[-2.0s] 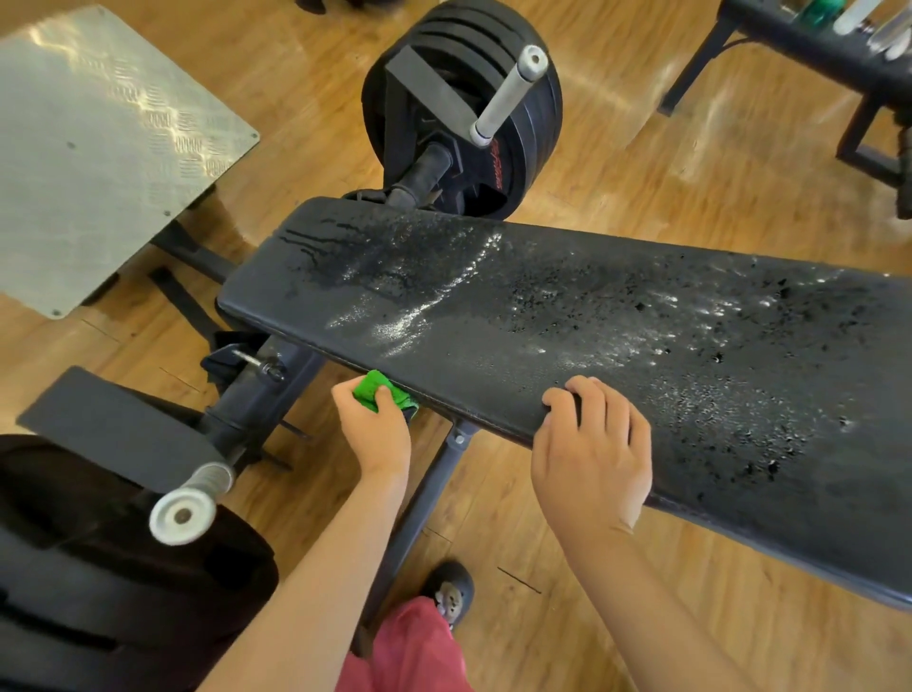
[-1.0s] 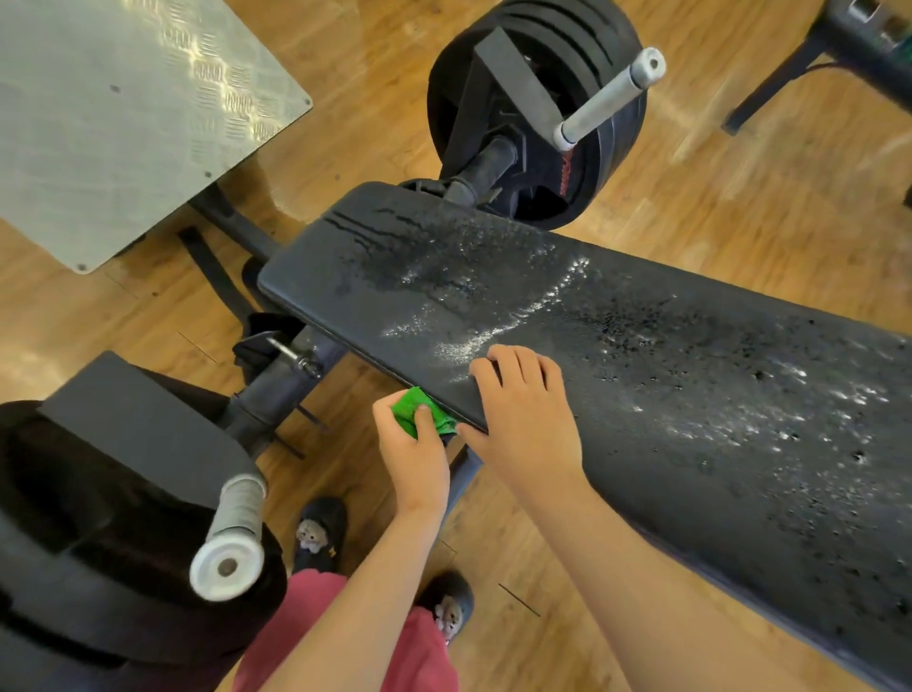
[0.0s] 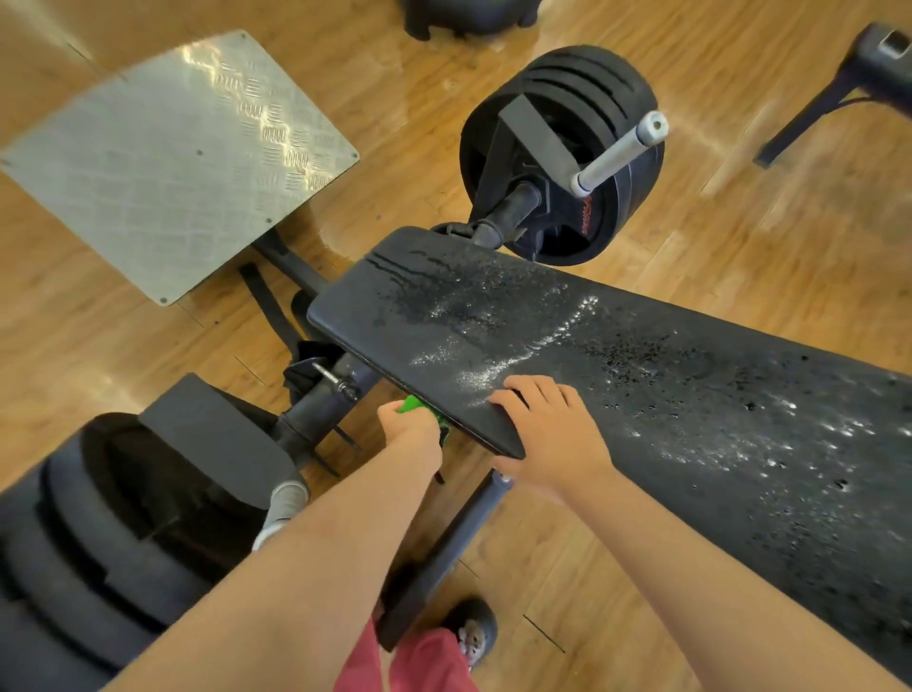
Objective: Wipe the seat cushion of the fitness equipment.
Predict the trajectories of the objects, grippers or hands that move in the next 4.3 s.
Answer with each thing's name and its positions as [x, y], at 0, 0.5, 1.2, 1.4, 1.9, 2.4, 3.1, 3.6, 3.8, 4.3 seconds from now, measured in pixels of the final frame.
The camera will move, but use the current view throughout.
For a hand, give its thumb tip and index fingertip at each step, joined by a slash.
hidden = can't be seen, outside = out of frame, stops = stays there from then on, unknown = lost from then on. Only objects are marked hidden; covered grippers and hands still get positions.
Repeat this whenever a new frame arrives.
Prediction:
green and black cleaning cloth: [419, 411] [423, 423] [387, 398] [386, 393] [344, 365] [323, 347] [299, 320] [312, 333] [332, 348] [421, 390]
left hand: [418, 414]/[410, 400] [428, 421]/[426, 414] [395, 391]/[392, 385] [393, 387]/[390, 381] [354, 358]/[343, 357] [329, 342]/[323, 338] [302, 312]/[289, 313] [311, 332]/[303, 328] [331, 342]/[312, 339] [422, 376]/[428, 377]
right hand: [492, 459]/[496, 401] [490, 463]/[498, 404] [490, 458]/[497, 403] [491, 460]/[497, 405] [492, 458]/[498, 404] [492, 458]/[498, 406] [491, 455]/[498, 407] [492, 458]/[498, 404] [491, 465]/[498, 404] [498, 433]/[503, 380]

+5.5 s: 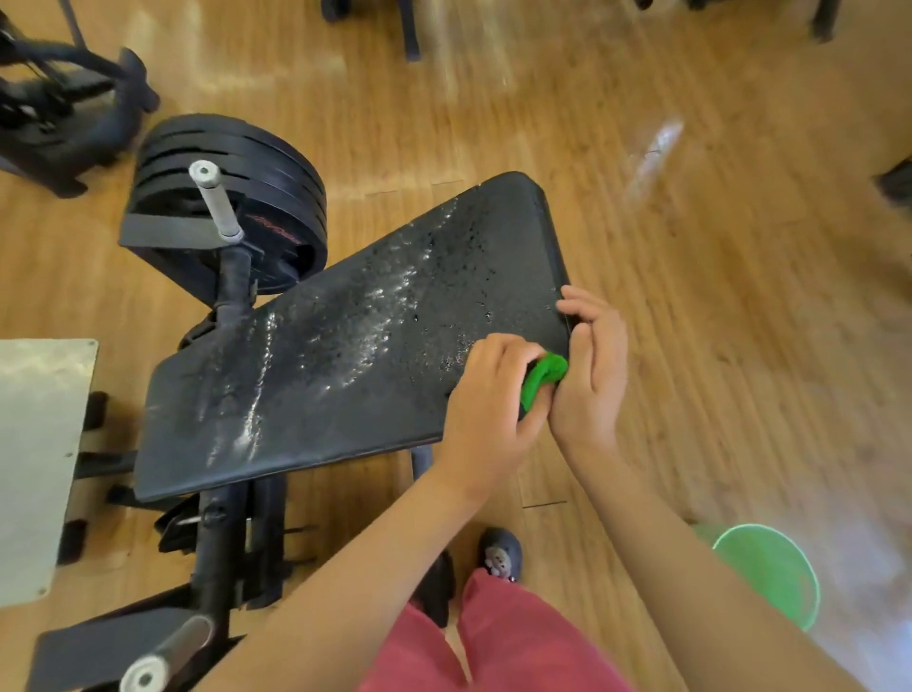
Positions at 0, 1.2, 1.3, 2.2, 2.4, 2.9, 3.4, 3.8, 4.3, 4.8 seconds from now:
green and black cleaning cloth: [539, 380] [544, 331] [551, 366] [539, 353] [534, 385] [540, 351] [532, 333] [519, 190] [513, 195] [515, 205]
left hand: [548, 377]/[541, 358] [562, 336]/[564, 312] [568, 375]/[574, 347] [555, 357]/[558, 330] [553, 389]/[550, 362] [557, 349]/[551, 327] [554, 339]/[552, 314] [533, 189]/[526, 180] [527, 194]/[523, 178] [530, 207]/[530, 190]
right hand: [587, 327]/[561, 307] [598, 337]/[570, 311] [600, 335]/[572, 307] [584, 314]/[572, 298] [581, 318]/[573, 297] [581, 318]/[573, 295] [569, 313]/[561, 276] [559, 312]/[562, 277] stops

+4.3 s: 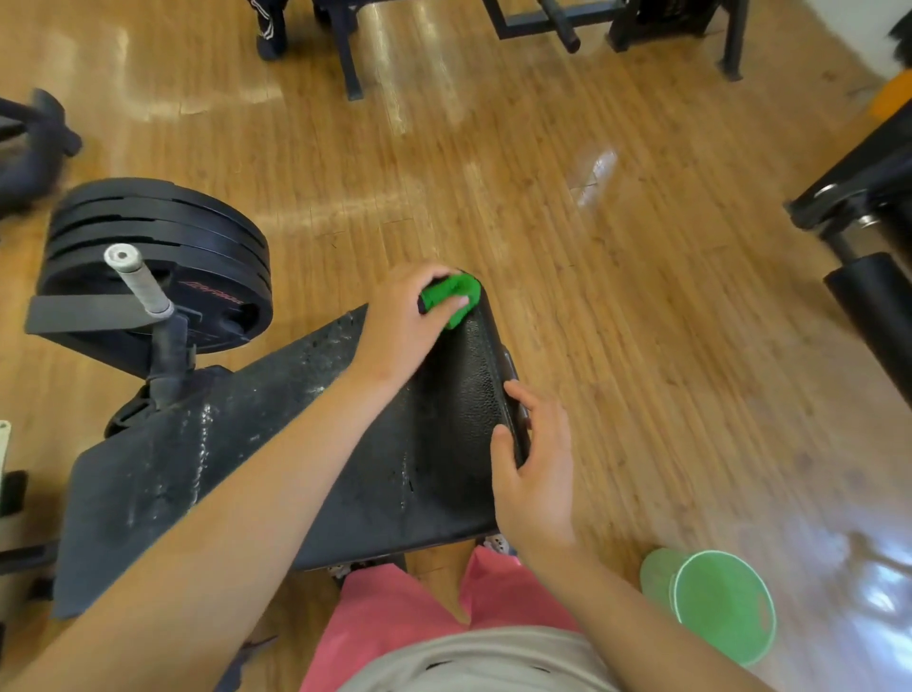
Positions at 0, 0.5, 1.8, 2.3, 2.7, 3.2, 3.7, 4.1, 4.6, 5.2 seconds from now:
green and black cleaning cloth: [450, 297] [453, 309] [404, 291] [396, 274] [424, 426] [426, 387] [392, 477] [436, 506] [393, 533] [405, 538]
left hand: [464, 297]/[459, 279] [468, 312]/[466, 294] [413, 295]/[416, 279] [401, 275]/[400, 265] [428, 435]/[429, 410] [433, 395]/[432, 370] [400, 480]/[398, 458] [449, 513]/[441, 488] [384, 545]/[389, 519] [412, 542]/[408, 516]
right hand: [501, 423]/[503, 382] [498, 429]/[502, 383] [505, 424]/[505, 389] [507, 424]/[505, 390] [508, 424]/[506, 390] [504, 425]/[506, 391] [501, 426]/[508, 391] [502, 421]/[507, 392] [496, 435]/[512, 396] [449, 428]/[448, 394]

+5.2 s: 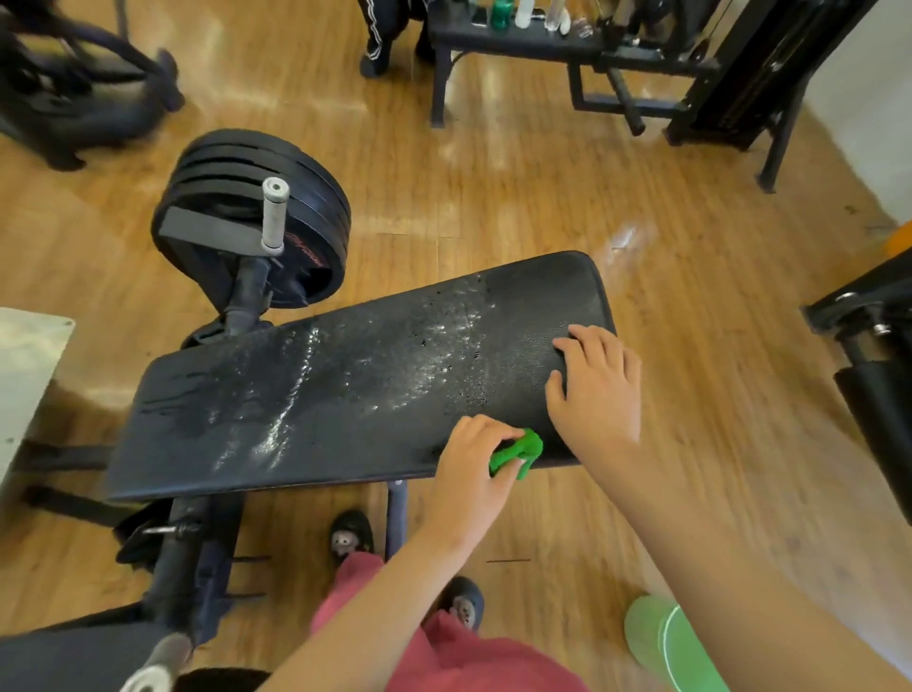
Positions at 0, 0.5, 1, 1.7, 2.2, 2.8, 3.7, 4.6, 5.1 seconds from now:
green and black cleaning cloth: [516, 452] [457, 418] [467, 359] [483, 317] [442, 270] [451, 267] [414, 287] [395, 302] [447, 317]
left hand: [520, 457]/[523, 433] [468, 418]/[464, 400] [472, 364]/[472, 345] [488, 321]/[491, 306] [446, 274]/[446, 270] [458, 269]/[454, 272] [421, 287]/[416, 286] [401, 302]/[398, 298] [454, 317]/[450, 310]
right hand: [560, 376]/[565, 348] [558, 372]/[557, 349] [552, 356]/[555, 330] [553, 347]/[555, 325] stops

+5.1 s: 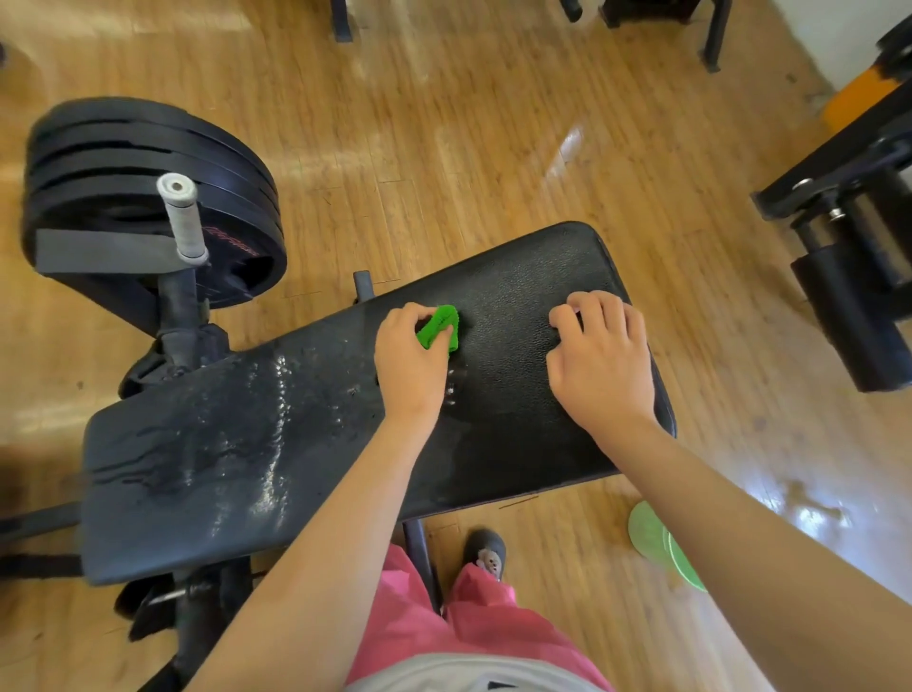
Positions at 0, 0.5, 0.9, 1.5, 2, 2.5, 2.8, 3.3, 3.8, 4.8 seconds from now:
green and black cleaning cloth: [439, 327] [374, 359] [395, 355] [391, 389] [435, 401] [475, 423] [394, 457] [463, 466] [361, 500] [289, 515]
left hand: [448, 326]/[441, 317] [380, 359]/[372, 354] [404, 352]/[395, 349] [399, 390]/[392, 379] [443, 403]/[434, 392] [483, 418]/[475, 410] [404, 455]/[394, 449] [472, 463]/[466, 453] [369, 495]/[358, 495] [292, 511]/[282, 515]
right hand: [567, 341]/[566, 320] [551, 356]/[544, 335] [524, 373]/[525, 346] [525, 371]/[526, 344] [524, 372]/[525, 344] [522, 373]/[524, 343] stops

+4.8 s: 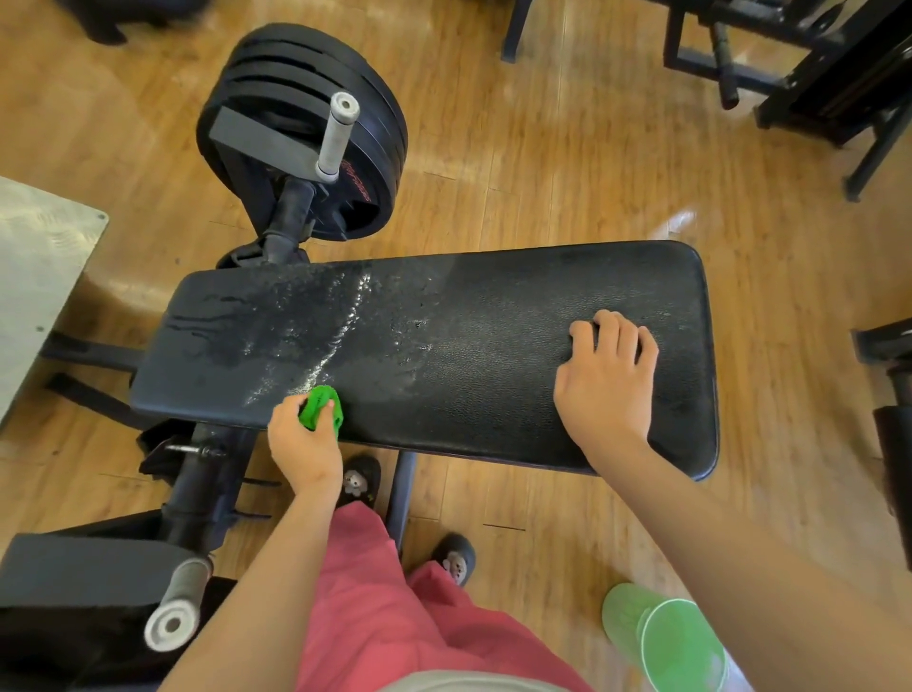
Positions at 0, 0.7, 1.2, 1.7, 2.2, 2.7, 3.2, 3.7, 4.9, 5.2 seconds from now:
green and black cleaning cloth: [321, 407] [373, 357] [444, 356] [386, 315] [392, 295] [463, 268] [432, 244] [428, 250] [394, 252] [378, 267]
left hand: [326, 404]/[315, 404] [379, 354]/[371, 348] [453, 356]/[446, 343] [393, 309]/[382, 311] [400, 291]/[390, 288] [473, 267]/[462, 262] [441, 242]/[432, 238] [437, 248]/[428, 244] [399, 250]/[399, 246] [381, 269]/[382, 259]
right hand: [575, 364]/[589, 333] [578, 365]/[590, 335] [578, 365]/[588, 334] [575, 364]/[585, 335] [576, 364]/[586, 335] [575, 363]/[583, 335] [573, 362]/[583, 337] [576, 352]/[585, 337] [439, 307]/[452, 279] [435, 301]/[452, 279]

